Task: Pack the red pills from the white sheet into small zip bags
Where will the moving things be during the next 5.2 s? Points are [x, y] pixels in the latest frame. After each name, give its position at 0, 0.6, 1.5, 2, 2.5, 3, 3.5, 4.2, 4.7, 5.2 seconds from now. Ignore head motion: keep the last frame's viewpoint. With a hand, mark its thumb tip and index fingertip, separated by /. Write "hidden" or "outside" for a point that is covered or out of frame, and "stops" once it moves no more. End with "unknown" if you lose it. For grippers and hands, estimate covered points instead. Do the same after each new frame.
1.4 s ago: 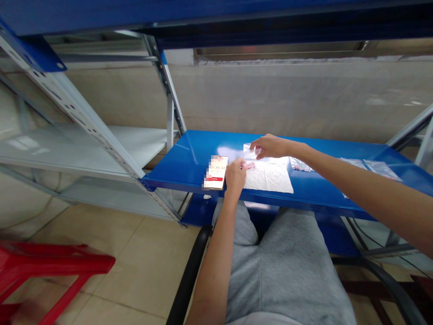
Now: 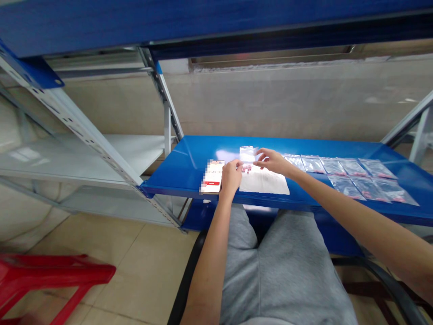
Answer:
small clear zip bag: [249, 159] [262, 144] [248, 149] stops
left hand: [241, 166]/[245, 165] [251, 149]/[241, 141] [247, 148]/[243, 142] [246, 154]/[244, 146] [243, 155]/[242, 145] [243, 155]/[242, 147] [240, 156]/[242, 147] [249, 183]/[253, 183] [246, 171]/[250, 168] [246, 172]/[250, 170]
right hand: [253, 164]/[254, 158] [268, 144]/[273, 145] [254, 153]/[255, 148] [254, 157]/[252, 153] [255, 157]/[249, 154] [273, 162]/[268, 159] [256, 156]/[250, 152] [260, 174]/[256, 172] [255, 174]/[254, 173] [252, 174]/[251, 173]

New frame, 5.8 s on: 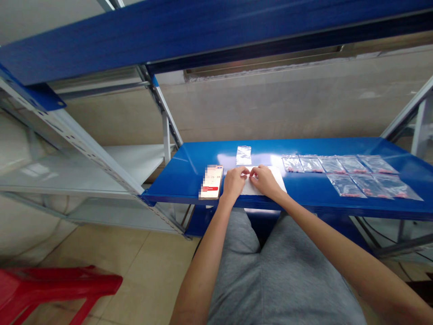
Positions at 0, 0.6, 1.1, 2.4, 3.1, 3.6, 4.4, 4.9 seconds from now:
small clear zip bag: [292, 163] [292, 163] [292, 163] [296, 155] [289, 177] [293, 176] [292, 177] [293, 181]
left hand: [245, 176]/[250, 173] [244, 177]/[251, 173] [245, 169]/[249, 165] [268, 168]/[268, 160] [275, 167]/[270, 184] [290, 172]/[283, 184] [293, 172]/[284, 185] [298, 176]/[290, 185]
right hand: [253, 176]/[250, 177] [253, 176]/[251, 177] [273, 171]/[272, 170] [296, 160]/[288, 168] [293, 176]/[300, 190] [296, 169]/[300, 184] [321, 153]/[317, 160] [291, 173]/[297, 188]

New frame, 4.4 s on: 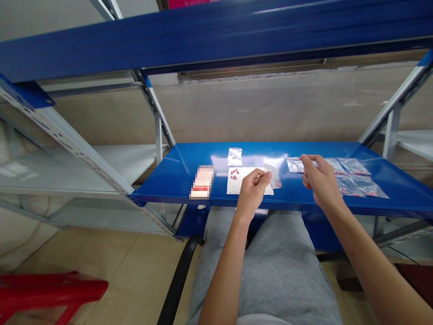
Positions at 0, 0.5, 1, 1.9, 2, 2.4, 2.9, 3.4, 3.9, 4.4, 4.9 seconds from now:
small clear zip bag: [273, 176] [274, 180] [274, 188] [275, 186] [274, 185] [275, 186] [276, 186] [273, 186] stops
left hand: [274, 171]/[267, 184] [278, 176]/[272, 184] [281, 189]/[274, 194] [278, 184]/[274, 191] [278, 184]/[274, 191] [277, 186]/[274, 192] [277, 185]/[274, 190] [274, 184]/[271, 189] [274, 183]/[271, 187] [268, 181]/[268, 186] [269, 181]/[270, 186]
right hand: [299, 155]/[297, 162] [272, 173]/[278, 186] [269, 181]/[274, 190] [273, 185]/[273, 188] [272, 185]/[273, 188] [270, 183]/[272, 187] [272, 183]/[272, 186] [271, 184]/[274, 190] [272, 182]/[274, 190] [271, 182]/[276, 191] [276, 183]/[281, 190]

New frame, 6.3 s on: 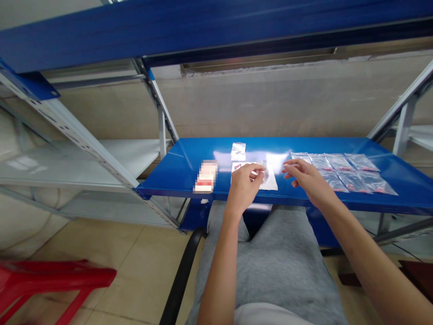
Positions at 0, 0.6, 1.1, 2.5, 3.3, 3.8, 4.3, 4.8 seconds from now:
small clear zip bag: [274, 165] [258, 170] [250, 156] [246, 157] [248, 154] [252, 154] [238, 144] [237, 150]
left hand: [262, 174]/[268, 172] [243, 170]/[248, 166] [240, 168]/[242, 158] [250, 173]/[246, 156] [250, 169]/[247, 149] [241, 156]/[249, 141] [238, 150]/[237, 145] [230, 155]/[232, 149]
right hand: [282, 165]/[282, 167] [265, 167]/[271, 168] [255, 160]/[254, 160] [245, 157]/[250, 158] [254, 153]/[255, 157] [254, 152]/[257, 148] [243, 149]/[243, 145] [240, 154]/[239, 154]

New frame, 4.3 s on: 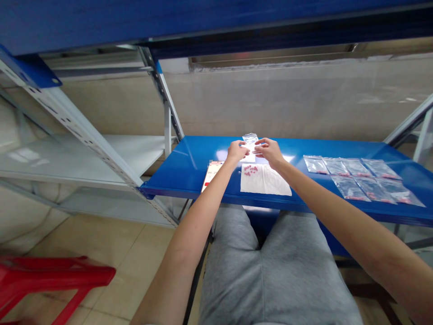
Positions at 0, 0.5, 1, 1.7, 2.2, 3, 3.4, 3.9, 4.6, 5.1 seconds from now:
small clear zip bag: [316, 165] [316, 165] [320, 164] [326, 162] [329, 158] [304, 180] [301, 180] [313, 183] [307, 183] [305, 182]
left hand: [249, 151]/[248, 144] [240, 155]/[242, 149] [236, 155]/[238, 150] [319, 168]/[316, 166] [312, 163]/[317, 165] [281, 181]/[283, 168] [273, 170]/[270, 165] [313, 188]/[306, 175] [292, 178]/[294, 185] [291, 174]/[291, 183]
right hand: [255, 149]/[255, 145] [251, 155]/[250, 155] [300, 158]/[296, 158] [324, 165]/[319, 166] [322, 157]/[319, 158] [306, 175]/[304, 176] [308, 184]/[310, 189] [303, 180]/[305, 186] [294, 179]/[295, 188] [296, 177]/[300, 188]

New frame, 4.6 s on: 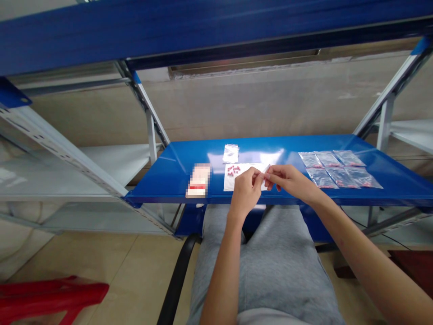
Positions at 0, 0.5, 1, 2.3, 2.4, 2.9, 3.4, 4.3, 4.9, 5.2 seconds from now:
small clear zip bag: [265, 179] [265, 178] [262, 177] [256, 183] [257, 184] [256, 180] [254, 179] [245, 157] [242, 158] [241, 158]
left hand: [262, 175]/[265, 181] [262, 172]/[263, 180] [257, 173]/[259, 174] [250, 188]/[264, 192] [249, 189]/[260, 194] [248, 178]/[248, 190] [251, 176]/[244, 180] [247, 174]/[241, 154] stops
right hand: [262, 176]/[266, 184] [265, 174]/[269, 183] [266, 177]/[272, 185] [264, 177]/[257, 176] [264, 183]/[258, 176] [262, 185]/[257, 175] [258, 185]/[259, 186] [249, 163]/[251, 158] [244, 163]/[245, 159] [242, 165]/[244, 159]

